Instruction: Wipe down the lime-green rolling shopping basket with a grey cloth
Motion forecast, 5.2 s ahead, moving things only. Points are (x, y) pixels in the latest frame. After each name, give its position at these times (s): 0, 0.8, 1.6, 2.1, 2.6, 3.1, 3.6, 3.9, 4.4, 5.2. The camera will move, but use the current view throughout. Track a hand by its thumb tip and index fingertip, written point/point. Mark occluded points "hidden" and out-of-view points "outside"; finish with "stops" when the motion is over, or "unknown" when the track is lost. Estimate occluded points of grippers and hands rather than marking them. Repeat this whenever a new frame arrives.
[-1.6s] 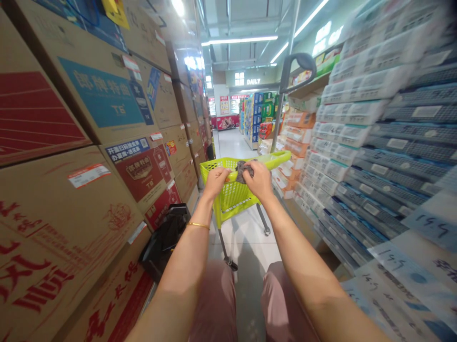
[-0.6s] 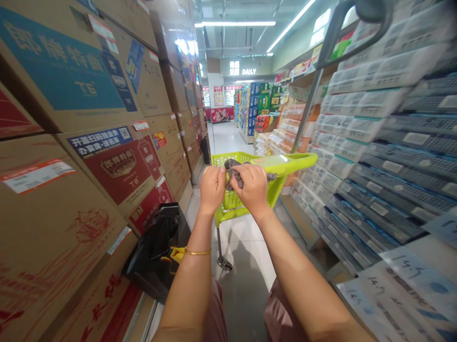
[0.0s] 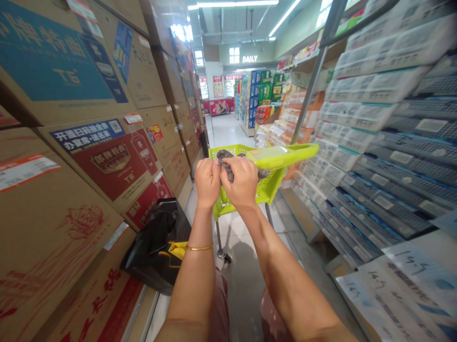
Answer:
grey cloth: (228, 164) (234, 163) (237, 163) (260, 156) (235, 160) (252, 153) (240, 154) (242, 156) (262, 157) (272, 153)
left hand: (219, 160)/(220, 174) (228, 160)/(229, 173) (230, 159)/(230, 172) (230, 158)/(227, 174) (226, 156)/(223, 172) (219, 158)/(218, 168) (230, 152)/(227, 165) (232, 154)/(228, 166) stops
right hand: (222, 168)/(221, 162) (229, 163)/(228, 162) (233, 163)/(231, 161) (259, 155)/(256, 154) (231, 161)/(230, 160) (251, 152)/(249, 152) (236, 157)/(236, 157) (238, 159)/(238, 157) (264, 151)/(262, 152) (277, 151)/(272, 150)

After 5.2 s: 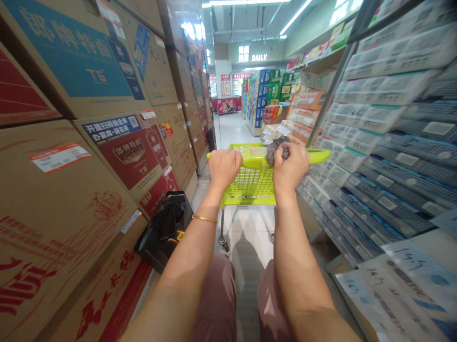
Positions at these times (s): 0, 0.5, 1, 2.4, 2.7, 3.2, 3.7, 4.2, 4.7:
grey cloth: (278, 150) (249, 153) (276, 151) (251, 153) (267, 150) (258, 154) (257, 152) (279, 153) (256, 151)
left hand: (239, 151)/(236, 162) (239, 151)/(236, 162) (240, 151)/(238, 162) (241, 150)/(237, 162) (239, 151)/(235, 163) (226, 150)/(225, 162) (249, 146)/(247, 157) (247, 147)/(247, 153) (242, 147)/(242, 156)
right hand: (283, 147)/(278, 147) (245, 155)/(243, 152) (280, 148)/(277, 147) (249, 154)/(247, 150) (270, 150)/(267, 146) (260, 153)/(259, 150) (253, 154)/(252, 152) (283, 149)/(281, 147) (263, 154)/(261, 150)

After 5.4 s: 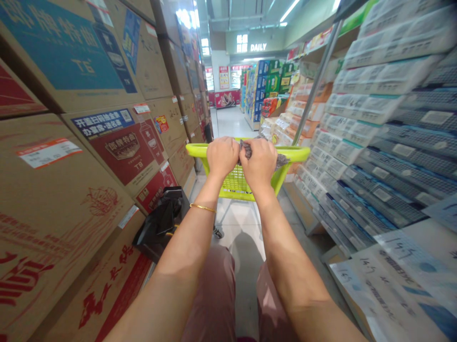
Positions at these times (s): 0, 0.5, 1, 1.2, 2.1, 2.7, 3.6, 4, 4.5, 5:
grey cloth: (247, 149) (270, 147) (246, 149) (266, 147) (262, 148) (261, 150) (285, 147) (258, 149) (282, 147) (259, 150)
left hand: (233, 140)/(235, 147) (233, 141)/(234, 147) (233, 139)/(234, 147) (233, 140)/(235, 147) (231, 140)/(233, 147) (224, 138)/(227, 145) (248, 143)/(249, 147) (251, 144)/(250, 149) stops
right hand: (246, 148)/(244, 145) (275, 143)/(273, 140) (247, 149)/(244, 144) (268, 144)/(267, 141) (265, 145)/(265, 142) (265, 146)/(264, 145) (287, 142)/(284, 139) (257, 146)/(256, 145) (283, 142)/(281, 140) (257, 149)/(255, 145)

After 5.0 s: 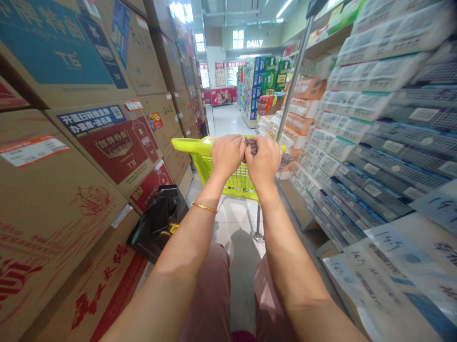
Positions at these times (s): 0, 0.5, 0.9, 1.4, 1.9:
grey cloth: (253, 147) (284, 144) (254, 148) (282, 144) (254, 147)
right hand: (251, 146)/(249, 142) (284, 140)/(283, 136) (252, 145)/(250, 142) (282, 140)/(281, 136) (254, 147)/(251, 143)

